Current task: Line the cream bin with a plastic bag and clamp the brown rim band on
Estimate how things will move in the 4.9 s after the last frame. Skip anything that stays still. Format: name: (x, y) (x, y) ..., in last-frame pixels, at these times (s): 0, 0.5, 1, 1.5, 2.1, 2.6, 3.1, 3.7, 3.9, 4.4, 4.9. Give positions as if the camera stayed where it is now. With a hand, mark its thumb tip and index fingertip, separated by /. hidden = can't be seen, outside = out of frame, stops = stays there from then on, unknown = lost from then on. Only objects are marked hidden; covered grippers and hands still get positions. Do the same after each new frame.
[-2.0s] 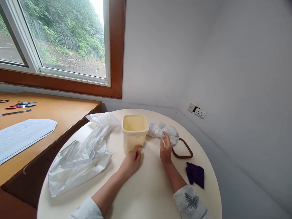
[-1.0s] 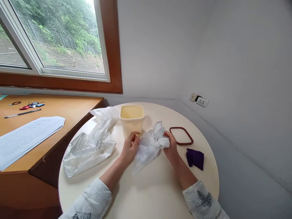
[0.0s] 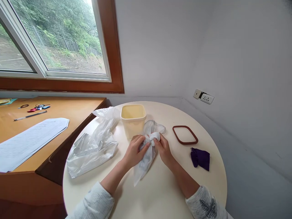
small white plastic bag with contents: (147, 153) (148, 155) (148, 155) (149, 157) (146, 160) (145, 158) (144, 157) (145, 156) (144, 155) (143, 154) (145, 156)
left hand: (149, 143)/(148, 144) (149, 144)/(149, 147) (148, 143)/(149, 138) (147, 148)/(152, 147) (150, 144)/(149, 144) (148, 142)/(145, 145) (145, 138)/(141, 143) (145, 139)/(143, 143) (143, 137)/(142, 141) (140, 135)/(140, 138) (145, 139)/(144, 141)
right hand: (154, 139)/(151, 138) (157, 138)/(160, 144) (157, 136)/(160, 141) (156, 137)/(160, 144) (154, 139)/(156, 146) (153, 139)/(154, 133) (148, 143)/(147, 137) (152, 140)/(150, 140) (153, 140)/(151, 141) (152, 141)/(150, 142) (150, 141)/(149, 135)

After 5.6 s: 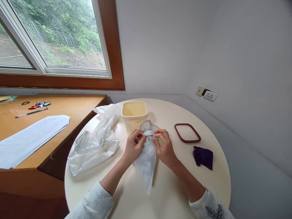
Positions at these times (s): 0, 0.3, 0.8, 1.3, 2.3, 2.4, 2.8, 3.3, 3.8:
left hand: (147, 135)/(146, 138) (144, 135)/(143, 137) (141, 134)/(141, 135) (146, 136)/(145, 139) (140, 134)/(141, 136) (140, 134)/(141, 136) (143, 133)/(140, 136) stops
right hand: (154, 138)/(152, 139) (153, 140)/(151, 141) (152, 142)/(151, 143) (151, 141)/(152, 136) (151, 144)/(149, 144) (151, 145)/(150, 145) (149, 146)/(153, 145) (150, 142)/(152, 140) (152, 140)/(151, 142)

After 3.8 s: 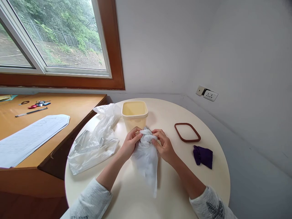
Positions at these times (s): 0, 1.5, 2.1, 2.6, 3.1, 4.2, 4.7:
small white plastic bag with contents: (146, 156) (147, 155) (148, 154) (149, 154) (148, 156) (158, 151) (169, 135)
left hand: (144, 133)/(142, 134) (140, 130)/(138, 132) (137, 131)/(135, 133) (141, 134)/(139, 135) (142, 133)/(140, 132) (129, 129)/(130, 132) (128, 129)/(129, 132)
right hand: (152, 139)/(151, 141) (159, 136)/(156, 143) (169, 130)/(167, 132) (191, 124)/(190, 131) (161, 141)/(161, 150) (162, 133)/(159, 136) (176, 116)/(175, 116)

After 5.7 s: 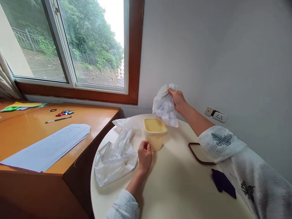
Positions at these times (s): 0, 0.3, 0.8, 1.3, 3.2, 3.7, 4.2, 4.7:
small white plastic bag with contents: (164, 107) (160, 110) (159, 117) (154, 121) (152, 125) (156, 135) (163, 141) (168, 135)
cream plastic bin: (156, 133) (156, 133) (156, 133) (156, 133) (157, 139) (159, 149) (164, 155) (167, 155)
left hand: (149, 143)/(150, 147) (149, 143)/(150, 146) (149, 143)/(151, 146) (149, 143)/(151, 147) (155, 144)/(146, 135) (146, 143)/(144, 134) (150, 141)/(149, 132) (164, 129)/(163, 131)
right hand: (168, 88)/(169, 91) (161, 92)/(162, 95) (158, 105)/(158, 104) (152, 118)/(155, 117) (154, 138)/(153, 137) (165, 143)/(161, 148) (161, 135)/(164, 138) (175, 126)/(176, 124)

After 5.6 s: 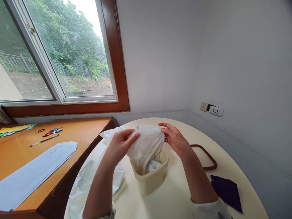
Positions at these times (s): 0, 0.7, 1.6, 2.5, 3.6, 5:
small white plastic bag with contents: (147, 147) (144, 142) (145, 146) (143, 153) (140, 158) (148, 158)
left hand: (141, 134)/(141, 138) (125, 128)/(126, 120) (120, 135)/(116, 139) (130, 141)/(126, 147) (132, 135)/(132, 140) (136, 154)/(144, 148)
right hand: (162, 129)/(159, 125) (168, 124)/(168, 120) (176, 127)/(177, 122) (155, 135)/(153, 137) (154, 143)/(152, 139) (174, 135)/(171, 139)

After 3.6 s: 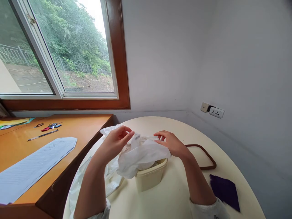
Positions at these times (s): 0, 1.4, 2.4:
small white plastic bag with contents: (142, 155) (152, 156) (146, 167)
left hand: (135, 132)/(134, 137) (141, 151)/(148, 145) (123, 197)/(129, 199)
right hand: (155, 141)/(153, 137) (177, 134)/(175, 137) (188, 177)/(177, 175)

